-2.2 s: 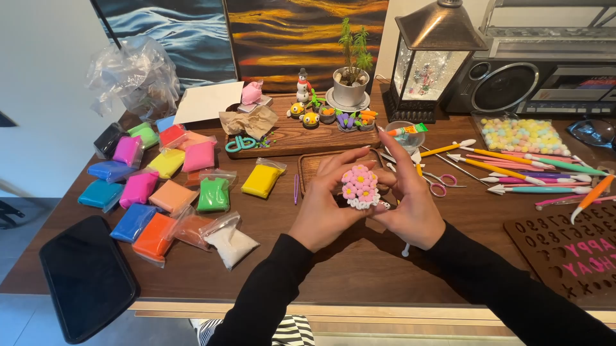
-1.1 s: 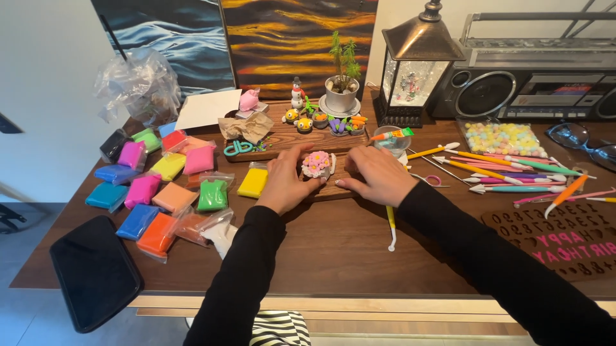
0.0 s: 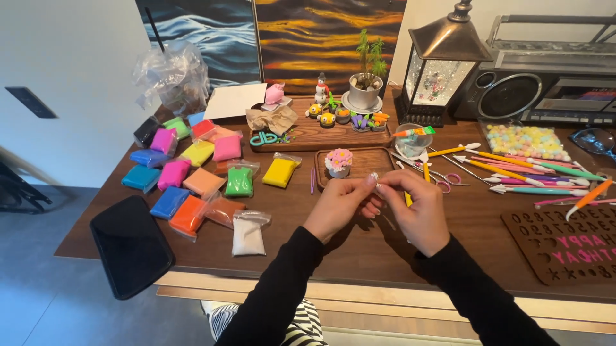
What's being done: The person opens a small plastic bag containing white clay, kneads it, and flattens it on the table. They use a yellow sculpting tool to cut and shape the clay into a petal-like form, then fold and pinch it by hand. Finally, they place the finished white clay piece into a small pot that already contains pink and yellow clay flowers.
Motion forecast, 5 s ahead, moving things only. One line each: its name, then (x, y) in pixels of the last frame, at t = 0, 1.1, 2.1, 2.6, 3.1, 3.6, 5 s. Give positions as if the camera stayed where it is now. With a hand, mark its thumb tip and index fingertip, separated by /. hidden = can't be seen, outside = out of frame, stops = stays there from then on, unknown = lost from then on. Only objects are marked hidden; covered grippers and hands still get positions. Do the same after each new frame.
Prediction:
plastic bag of white clay: (249, 235) (249, 235) (249, 235) (249, 235) (249, 235) (249, 235) (331, 249)
piece of white clay: (375, 185) (368, 204) (376, 211) (366, 206) (376, 210) (374, 221) hidden
left hand: (375, 177)/(384, 192) (375, 206)/(376, 203) (370, 193)/(382, 213) (369, 198)/(369, 207) (376, 199)/(388, 217) (380, 220)/(380, 231) (338, 253)/(327, 232)
right hand: (379, 186)/(377, 185) (373, 210)/(369, 202) (369, 212)/(367, 204) (366, 217)/(358, 185) (379, 210)/(374, 204) (375, 229)/(371, 217) (356, 237)/(345, 240)

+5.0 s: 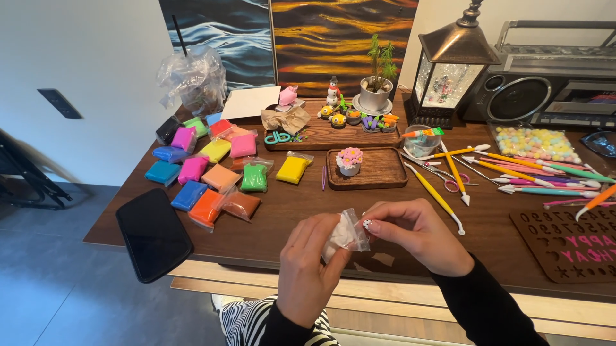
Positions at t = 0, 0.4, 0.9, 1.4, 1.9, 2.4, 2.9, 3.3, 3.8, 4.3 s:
plastic bag of white clay: (345, 235) (346, 236) (357, 241) (352, 243) (353, 245) (352, 242) (351, 243) (352, 245) (356, 248) (356, 249)
left hand: (351, 240)/(341, 221) (350, 241)/(345, 221) (351, 255)/(353, 226) (355, 250)/(352, 225) (358, 251)/(354, 228) (354, 251)/(353, 227) (354, 250)/(352, 227) (355, 253)/(353, 229) (360, 255)/(357, 231) (361, 256)/(359, 231)
right hand: (368, 227)/(357, 230) (371, 229)/(360, 231) (365, 241)/(371, 245) (375, 236)/(376, 251) (376, 237)/(377, 254) (372, 239)/(377, 250) (374, 233)/(376, 250) (374, 236)/(380, 252) (378, 226)/(377, 248) (376, 233)/(380, 252)

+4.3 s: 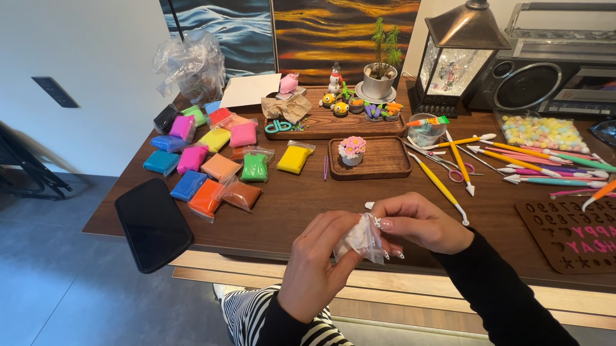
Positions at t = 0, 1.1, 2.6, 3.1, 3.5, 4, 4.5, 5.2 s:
plastic bag of white clay: (359, 239) (334, 210) (342, 209) (334, 210) (341, 212) (338, 217) (339, 221) (341, 222)
left hand: (364, 246)/(362, 221) (326, 216)/(326, 236) (333, 220)/(332, 232) (301, 199)/(309, 214) (343, 234)/(351, 198) (349, 220)/(336, 198) (354, 228)/(339, 196) (357, 228)/(342, 198)
right hand: (379, 223)/(383, 243) (337, 226)/(345, 237) (349, 228)/(361, 239) (350, 211)/(346, 209) (375, 214)/(374, 209) (367, 220)/(367, 226) (371, 225)/(362, 220) (371, 223)/(364, 220)

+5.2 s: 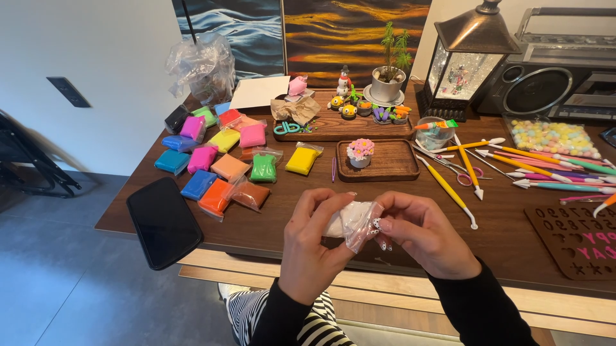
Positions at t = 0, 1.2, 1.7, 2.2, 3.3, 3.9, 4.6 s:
plastic bag of white clay: (351, 222) (349, 203) (347, 203) (354, 217) (360, 227) (324, 216) (350, 215)
left hand: (367, 229)/(353, 198) (348, 215)/(348, 225) (347, 204)/(338, 221) (356, 232)/(350, 204) (349, 242)/(361, 218) (329, 227)/(323, 201) (340, 241)/(347, 214)
right hand: (381, 224)/(374, 221) (355, 226)/(359, 235) (365, 204)/(372, 208) (362, 209)/(362, 213) (366, 227)/(367, 228) (392, 216)/(389, 202) (345, 243)/(340, 239)

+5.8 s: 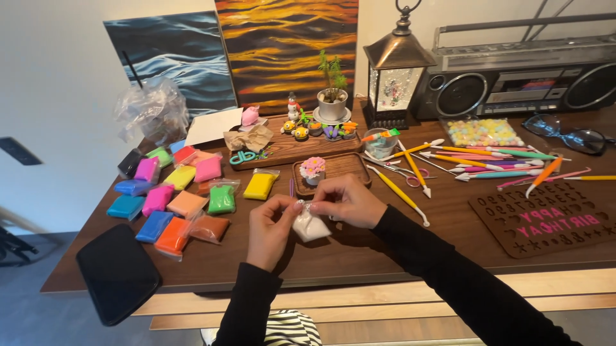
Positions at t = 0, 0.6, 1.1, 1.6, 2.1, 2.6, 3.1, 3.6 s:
plastic bag of white clay: (310, 223) (312, 236) (269, 226) (261, 224) stops
left hand: (301, 201)/(300, 211) (309, 211)/(304, 220) (259, 205)/(257, 209) (342, 206)/(344, 208) (334, 199)/(347, 208) (348, 214)/(342, 228) (326, 216)/(328, 209) (321, 215)/(327, 214)
right hand: (309, 210)/(316, 211) (312, 216)/(317, 219) (338, 222)/(344, 200) (341, 212)/(336, 192) (340, 217)/(334, 199) (334, 225)/(324, 205) (353, 251)/(343, 224) (330, 261)/(327, 218)

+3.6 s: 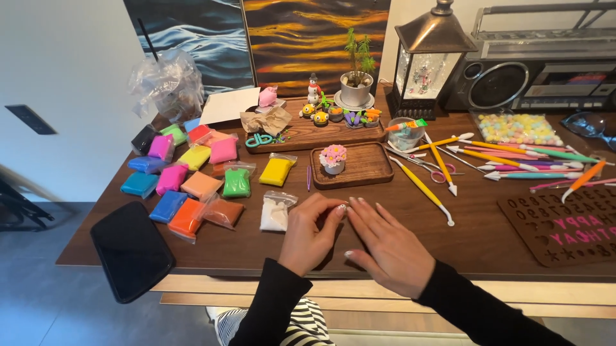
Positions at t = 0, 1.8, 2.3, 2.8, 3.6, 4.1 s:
piece of white clay: hidden hidden (373, 227) (358, 228) hidden hidden
left hand: (341, 207)/(348, 206) (411, 267)/(387, 214) (377, 234)/(374, 207) (348, 231)/(351, 204) (356, 187)/(349, 150) (394, 182)/(385, 192)
right hand: (347, 254)/(346, 209) (509, 211)/(496, 185) unknown

